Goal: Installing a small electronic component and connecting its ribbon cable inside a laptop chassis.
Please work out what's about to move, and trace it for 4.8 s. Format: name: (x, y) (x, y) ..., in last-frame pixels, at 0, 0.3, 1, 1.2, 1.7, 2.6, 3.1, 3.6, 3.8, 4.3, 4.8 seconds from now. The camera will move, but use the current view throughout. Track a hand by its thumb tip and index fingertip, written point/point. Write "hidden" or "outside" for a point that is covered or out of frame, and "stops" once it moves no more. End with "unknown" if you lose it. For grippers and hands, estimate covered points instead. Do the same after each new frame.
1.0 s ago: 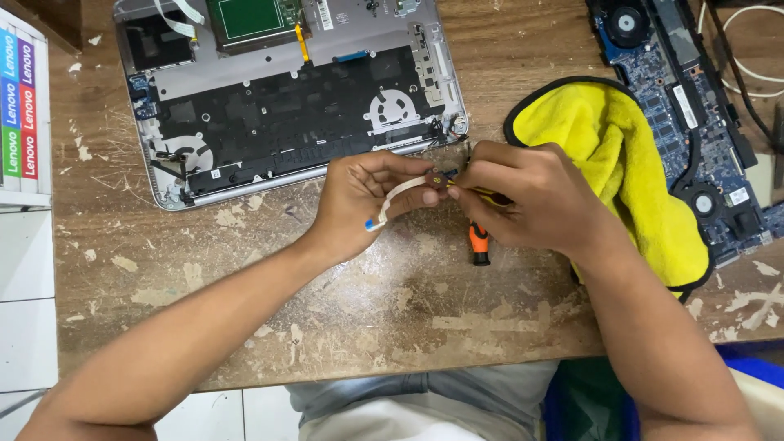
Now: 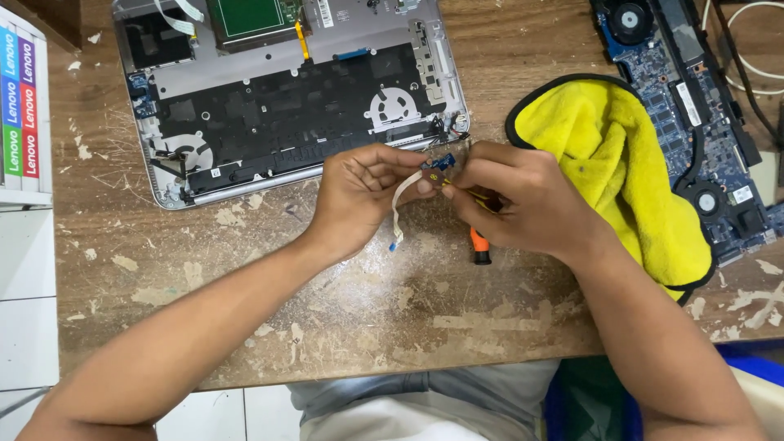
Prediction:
small blue circuit board with white ribbon cable: (437, 165) (438, 168) (443, 178) (445, 187) (436, 175) (469, 146) (471, 131) (444, 175) (445, 178) (444, 184) (447, 185)
small yellow-handled brush: (478, 196) (476, 196) (495, 182) (516, 166) (517, 183) stops
open silver laptop chassis: (292, 81) (292, 81) (292, 81) (292, 81) (292, 81) (288, 79) (294, 96) (299, 109) stops
left hand: (431, 186)/(424, 157) (435, 191)/(426, 167) (437, 201)/(433, 174) (438, 205)/(438, 177) (432, 191)/(435, 162) (399, 177)/(397, 154) (407, 196)/(383, 186) (428, 219)/(398, 224) (441, 224)/(406, 210) (432, 214)/(410, 230) (430, 190)/(406, 216)
right hand: (442, 186)/(453, 193) (434, 184)/(444, 193) (460, 161)/(473, 170) (490, 154)/(511, 160) (455, 175)/(457, 158) (468, 150)/(467, 137) (473, 138)/(471, 124) (454, 179)/(447, 166) (450, 181)/(448, 170) (450, 186)/(447, 173) (464, 176)/(453, 179)

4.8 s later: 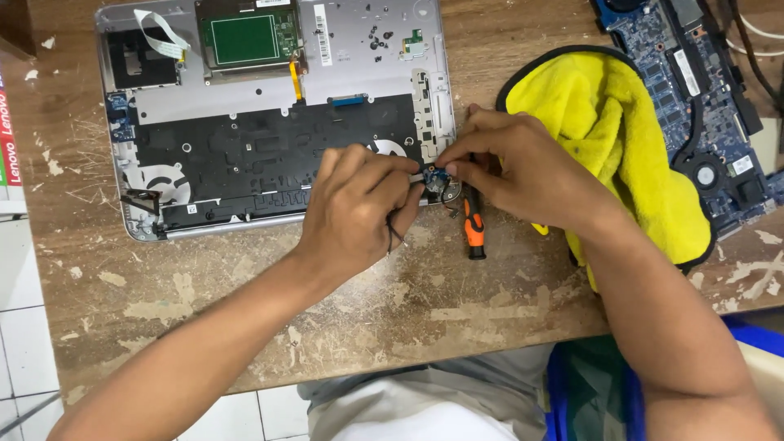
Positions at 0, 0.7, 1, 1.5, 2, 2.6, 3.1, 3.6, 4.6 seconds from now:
left hand: (417, 184)/(395, 212) (416, 185)/(420, 171) (416, 191)/(415, 171) (409, 191)/(415, 179) (414, 189)/(416, 172) (411, 190)/(418, 170) (401, 192)/(416, 165) (399, 189)/(419, 179) (401, 189)/(417, 181)
right hand: (453, 167)/(441, 171) (447, 170)/(441, 167) (446, 168)/(440, 167) (448, 173)/(442, 172) (455, 192)/(434, 179) (451, 196)/(432, 184) (448, 189)/(435, 183) (461, 191)/(439, 188) (437, 195)/(427, 177)

